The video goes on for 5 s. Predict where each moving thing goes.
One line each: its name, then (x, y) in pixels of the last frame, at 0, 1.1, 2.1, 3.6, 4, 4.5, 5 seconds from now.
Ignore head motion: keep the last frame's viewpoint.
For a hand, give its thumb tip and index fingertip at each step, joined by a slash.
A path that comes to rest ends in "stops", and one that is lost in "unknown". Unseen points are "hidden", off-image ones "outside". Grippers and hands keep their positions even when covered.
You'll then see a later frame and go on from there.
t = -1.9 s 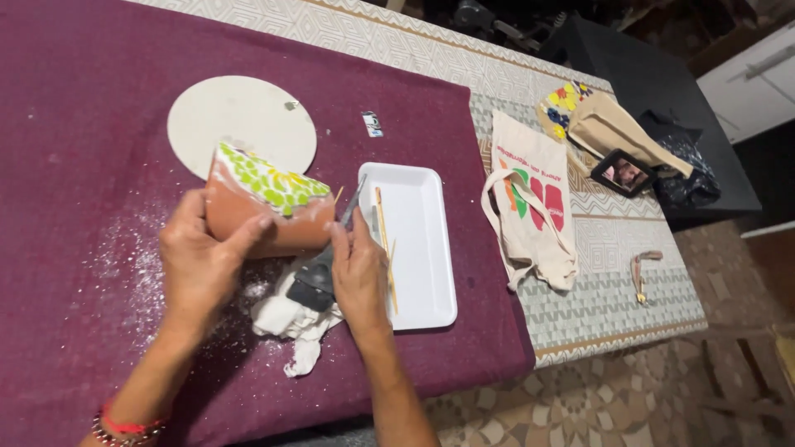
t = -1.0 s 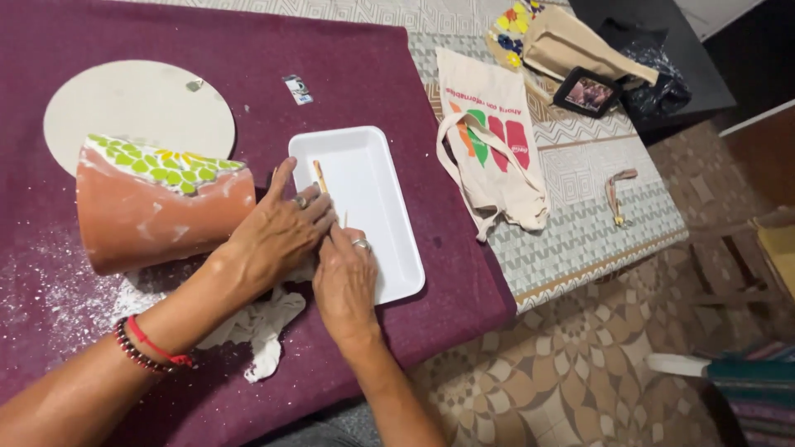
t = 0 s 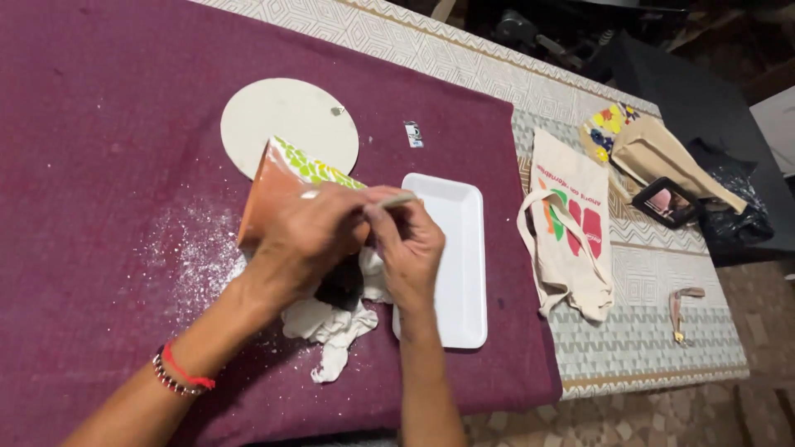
slim silver metal knife: (388, 202) (356, 188) (359, 186) (354, 201) (355, 201) (352, 195) (350, 203)
left hand: (368, 213)/(372, 204) (320, 217)/(326, 208) (324, 219)/(327, 214) (320, 221)/(328, 211) stops
right hand: (368, 205)/(372, 197) (329, 182)/(342, 181) (330, 182)/(337, 181) (334, 187)/(340, 190) (330, 185)/(334, 187) (329, 182)/(330, 184) (327, 188)/(328, 191)

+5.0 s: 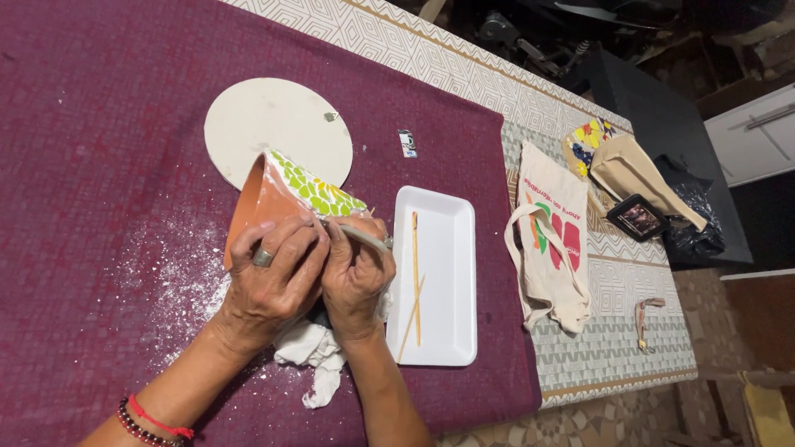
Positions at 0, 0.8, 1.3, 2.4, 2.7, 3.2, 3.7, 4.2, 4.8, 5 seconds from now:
slim silver metal knife: (355, 233) (350, 254) (355, 241) (346, 255) (379, 251) (362, 252) stops
left hand: (325, 260)/(329, 243) (322, 253)/(327, 247) (327, 255)/(327, 246) (313, 258)/(322, 255) (328, 261)/(326, 252) (327, 264)/(320, 271) (326, 267)/(324, 260) stops
right hand: (335, 221)/(335, 223) (329, 236)/(330, 240) (334, 224)/(335, 226) (324, 238)/(322, 237) (354, 230)/(360, 230) (334, 228)/(345, 232) (335, 227)/(341, 235) stops

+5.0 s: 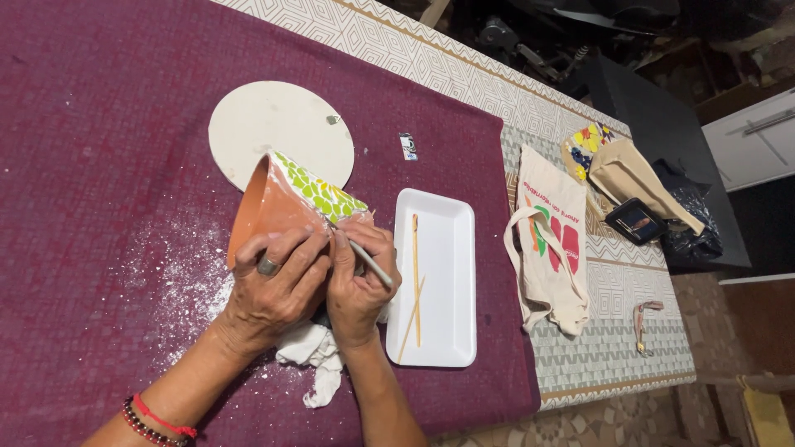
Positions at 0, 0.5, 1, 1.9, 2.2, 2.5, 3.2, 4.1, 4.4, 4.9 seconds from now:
slim silver metal knife: (363, 256) (359, 256) (358, 263) (341, 262) (345, 262) (345, 263) (349, 265) (347, 265) (346, 263) (354, 263)
right hand: (337, 228)/(343, 238) (336, 228)/(342, 238) (329, 236)/(336, 243) (318, 235)/(326, 242) (320, 234)/(327, 242) (320, 235)/(328, 243) (324, 237)/(331, 246) (326, 236)/(329, 241) (323, 233)/(327, 241) (335, 236)/(337, 240)

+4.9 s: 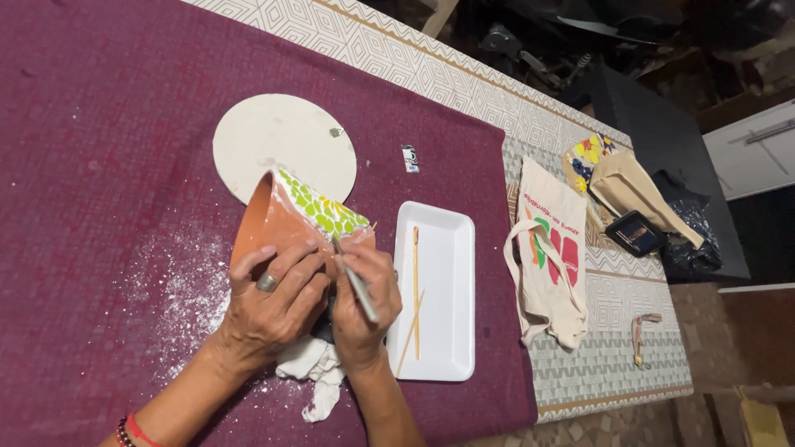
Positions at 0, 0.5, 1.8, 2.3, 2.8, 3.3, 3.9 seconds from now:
terracotta pot with green and yellow mosaic: (301, 231) (307, 223) (306, 225) (307, 226) (315, 221) stops
slim silver metal knife: (355, 282) (336, 283) (344, 286) (351, 286) (396, 256) (380, 257) (379, 260)
left hand: (327, 282)/(327, 281) (322, 283)/(323, 283) (323, 281)/(323, 283) (323, 282)/(324, 280) (332, 232)/(321, 230) (337, 222)/(331, 241) (340, 223)/(332, 231)
right hand: (337, 255)/(339, 259) (328, 252)/(329, 253) (326, 262)/(334, 260) (327, 266)/(336, 263) (375, 244)/(375, 242) (356, 246)/(361, 241) (354, 246)/(360, 241)

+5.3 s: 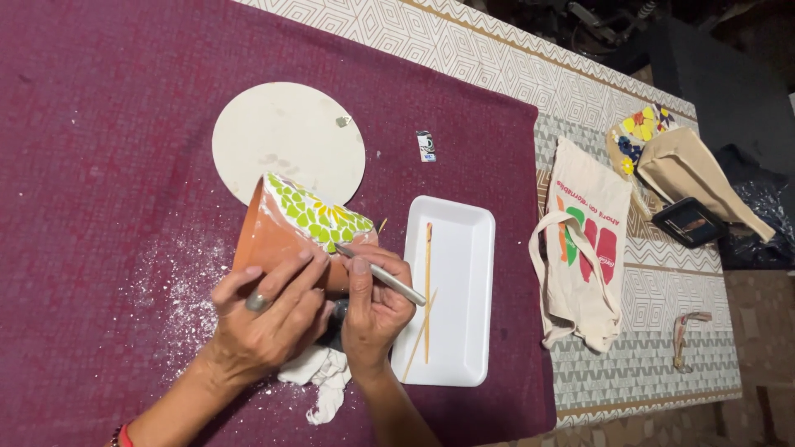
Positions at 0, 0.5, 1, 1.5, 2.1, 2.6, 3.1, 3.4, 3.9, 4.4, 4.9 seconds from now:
slim silver metal knife: (383, 276) (400, 272) (387, 284) (383, 294) (352, 307) (378, 283) (397, 277) (397, 276) (383, 303) (375, 326) (366, 330)
left hand: (333, 306)/(318, 298) (334, 314)/(324, 303) (346, 296)/(334, 285) (344, 309)/(328, 297) (335, 305)/(317, 290) (338, 289)/(322, 286) (342, 289)/(325, 286) (343, 289)/(324, 289) (341, 289)/(325, 287) (357, 305)/(342, 298) (350, 300)/(328, 303)
right hand: (360, 262)/(358, 258) (382, 259)/(383, 257) (363, 263)/(366, 265) (363, 273)/(368, 275) (336, 288)/(339, 290) (363, 268)/(364, 262) (379, 271)/(376, 259) (378, 268)/(376, 258) (367, 291)/(368, 287) (373, 289)/(356, 257) (352, 288)/(352, 292)

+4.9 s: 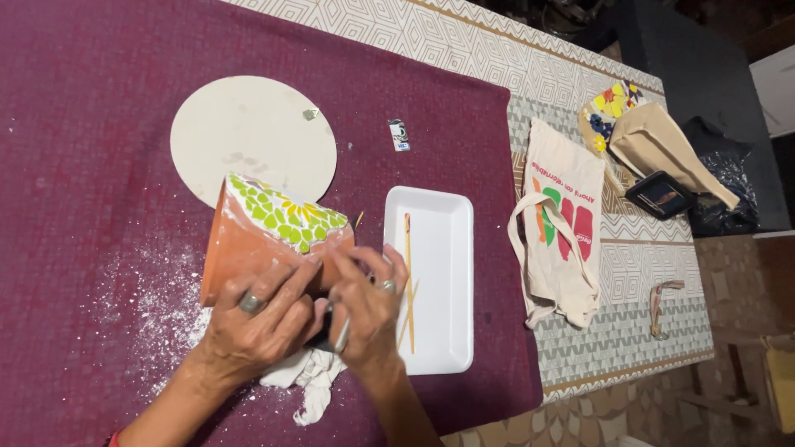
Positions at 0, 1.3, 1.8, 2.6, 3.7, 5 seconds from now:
slim silver metal knife: (344, 329) (275, 358) (343, 340) (366, 284) hidden (353, 315)
black long-handled brush: (323, 325) (323, 325) (323, 325) hidden (326, 307) (244, 318)
left hand: (324, 301)/(302, 305) (280, 263)/(267, 265) (285, 280)/(289, 263) (332, 338)/(344, 319) (246, 279)/(230, 246) (223, 248)/(188, 265)
right hand: (327, 288)/(327, 292) (280, 308)/(278, 318) (353, 306)/(337, 309) (350, 308)/(348, 278) (314, 284)/(322, 265) (252, 268)/(260, 262)

